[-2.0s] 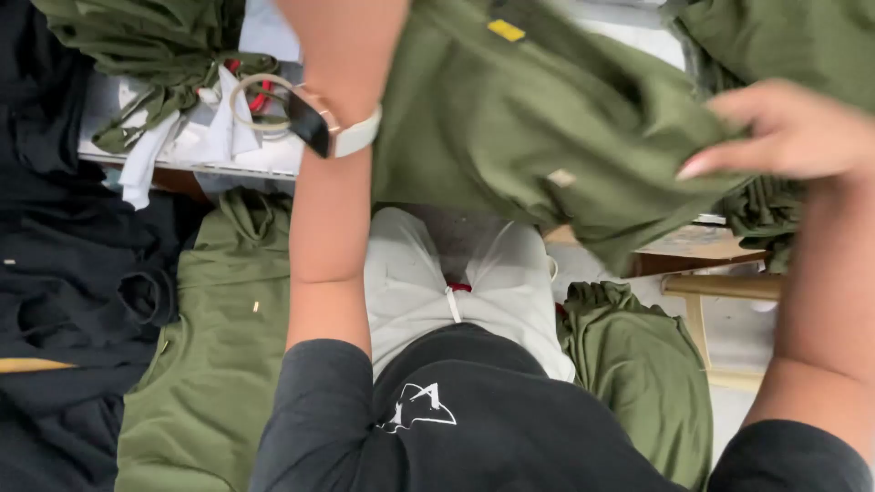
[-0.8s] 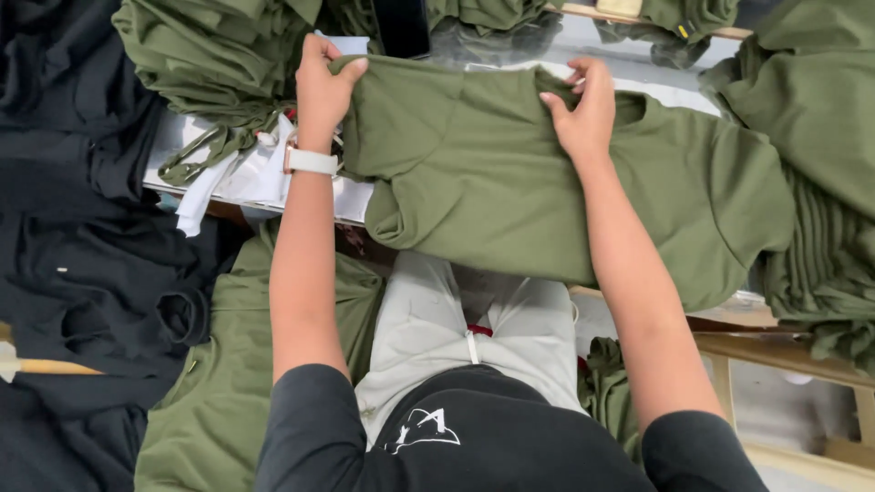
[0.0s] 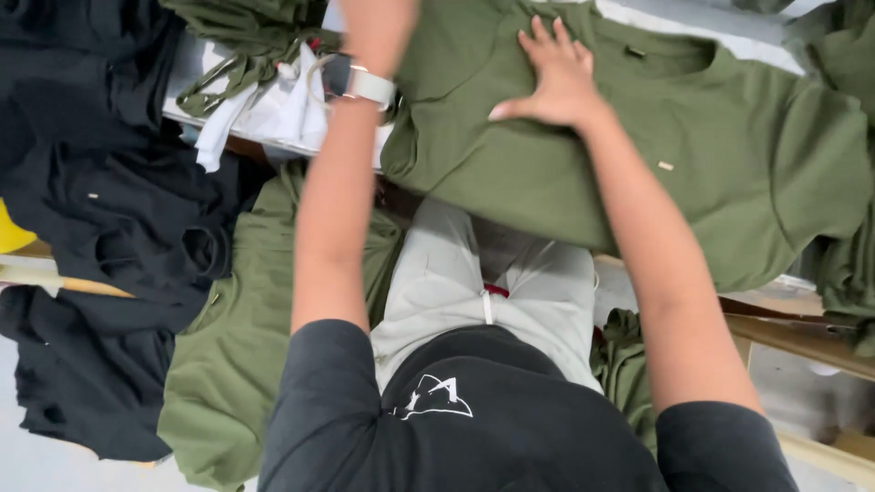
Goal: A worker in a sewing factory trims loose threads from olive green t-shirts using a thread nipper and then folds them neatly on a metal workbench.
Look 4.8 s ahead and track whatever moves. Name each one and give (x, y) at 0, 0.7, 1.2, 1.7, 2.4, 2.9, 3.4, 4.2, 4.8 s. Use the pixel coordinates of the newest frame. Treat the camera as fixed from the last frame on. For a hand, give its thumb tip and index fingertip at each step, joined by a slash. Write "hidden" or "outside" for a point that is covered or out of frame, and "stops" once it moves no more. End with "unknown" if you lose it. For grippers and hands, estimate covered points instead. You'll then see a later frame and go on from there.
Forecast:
olive green t-shirt: (615, 144) (620, 164) (622, 166) (622, 155) (630, 162) (612, 144) (618, 149) (617, 173) (615, 152)
left hand: (477, 4)/(459, 1) (604, 76)/(612, 80) (607, 83)/(619, 77) (605, 84)/(610, 79) (483, 57)/(499, 47) (379, 43)/(381, 27) (583, 143)/(579, 146) unknown
right hand: (498, 112)/(517, 38) (583, 265)/(561, 271) (584, 258)/(576, 253) (627, 149)/(623, 155) (598, 157)/(597, 160) (592, 169)/(594, 169) (596, 171)/(597, 170) (510, 289)/(534, 268) (556, 206)/(563, 185)

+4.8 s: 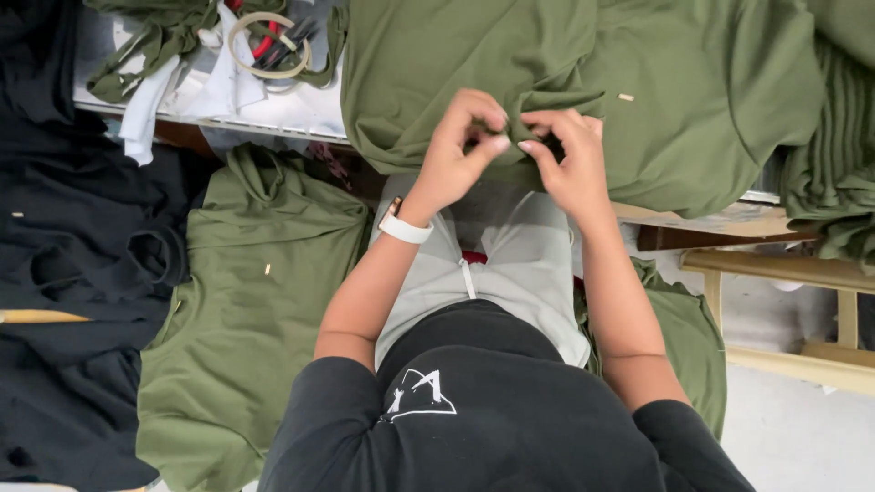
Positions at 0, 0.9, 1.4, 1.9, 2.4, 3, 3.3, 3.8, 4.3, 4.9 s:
left hand: (502, 139)/(500, 122) (505, 159)/(506, 126) (506, 159)/(501, 126) (504, 159)/(495, 125) (487, 147)/(479, 110) (468, 127)/(465, 122) (504, 139)/(496, 143) (507, 143)/(499, 141) (487, 130)/(493, 143) (484, 130)/(490, 142)
right hand: (521, 142)/(525, 118) (532, 135)/(532, 140) (534, 137)/(531, 142) (531, 140)/(529, 149) (540, 137)/(532, 145) (547, 123)/(556, 134) (513, 148)/(510, 156) (502, 151)/(516, 124) (505, 151)/(516, 138) (515, 141)/(517, 144)

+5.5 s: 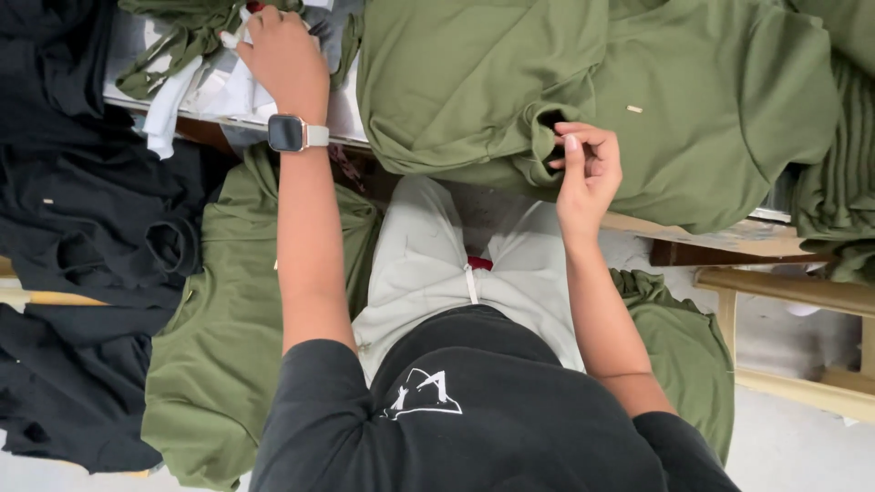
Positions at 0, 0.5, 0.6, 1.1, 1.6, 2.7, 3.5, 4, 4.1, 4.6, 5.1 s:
olive green t-shirt: (588, 93) (591, 90) (591, 90) (590, 92) (589, 92) (579, 98) (545, 93) (560, 96) (560, 96) (554, 83) (554, 91)
black thread nipper: (429, 94) (541, 133) (548, 151) (534, 154) (539, 152) hidden (292, 37) stops
left hand: (308, 36)/(293, 27) (533, 139)/(528, 118) (551, 166)/(543, 146) (533, 168)/(530, 148) (533, 163)/(531, 147) (422, 60)/(440, 71) (644, 80)/(647, 36) (744, 164)/(742, 45) (741, 164)/(745, 47) (719, 105)/(722, 63) (523, 10)/(550, 15)
right hand: (576, 139)/(571, 138) (564, 141)/(561, 144) (565, 142)/(563, 146) (562, 145)/(562, 152) (567, 144)/(565, 155) (615, 170)/(639, 147) (854, 102)/(870, 92) outside (868, 89)/outside (798, 124)/(845, 122) (621, 246)/(605, 200)

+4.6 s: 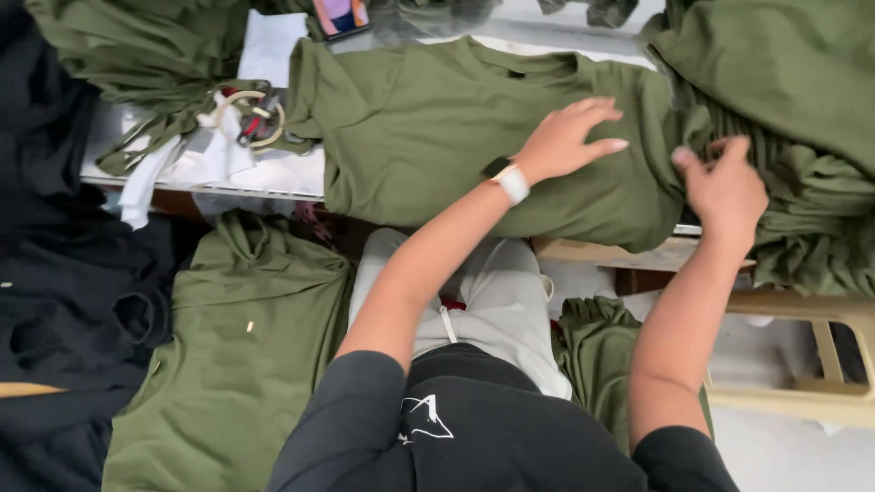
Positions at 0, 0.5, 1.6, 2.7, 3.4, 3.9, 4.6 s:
left hand: (623, 142)/(620, 111) (455, 80)/(479, 83) (441, 150)/(476, 128) (483, 164)/(477, 189) stops
right hand: (688, 152)/(722, 148) (555, 256)/(538, 221) (569, 154)/(568, 115) (507, 202)/(517, 185) (505, 179)/(498, 179) (506, 177)/(498, 182) (517, 178)/(505, 183)

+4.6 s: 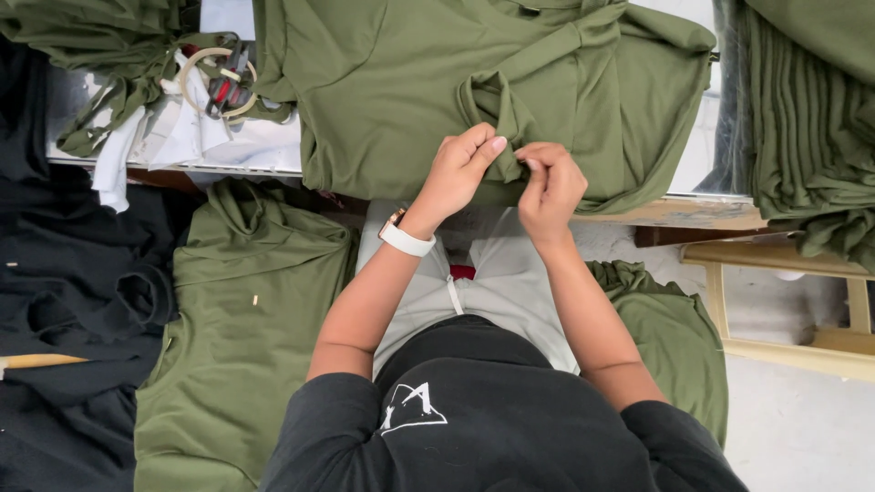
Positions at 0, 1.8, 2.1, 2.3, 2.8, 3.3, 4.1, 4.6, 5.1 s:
olive green t-shirt: (500, 98) hidden (556, 99) (546, 115) (529, 118) (539, 111) (535, 112) stops

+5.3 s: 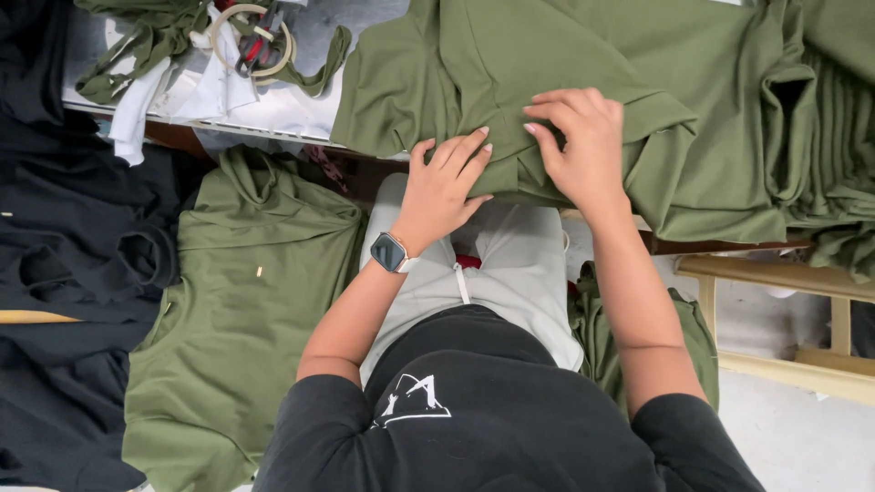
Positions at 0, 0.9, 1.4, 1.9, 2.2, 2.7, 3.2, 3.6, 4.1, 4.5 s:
olive green t-shirt: (571, 96) (561, 98) (560, 100) (560, 102) (559, 102) (560, 105) (565, 106) (561, 110) (566, 105) (567, 103)
black thread nipper: (256, 41) (256, 41) (256, 41) (256, 41) (256, 41) (256, 41) (256, 41) (256, 41) (371, 66) (475, 88)
left hand: (488, 195)/(485, 151) (475, 121)/(440, 145) (471, 122)/(453, 120) (460, 128)/(451, 113) (459, 129)/(452, 117) (460, 128)/(449, 120) (459, 127)/(447, 119) (459, 127)/(444, 118) (272, 24)/(229, 14) (460, 101)/(466, 74)
right hand: (528, 121)/(525, 119) (553, 112)/(547, 105) (549, 113)/(549, 100) (538, 121)/(541, 103) (537, 119)/(538, 104) (485, 126)/(483, 132) (477, 132)/(479, 130) (550, 106)/(553, 117) (590, 92)/(581, 123) (556, 107)/(546, 120)

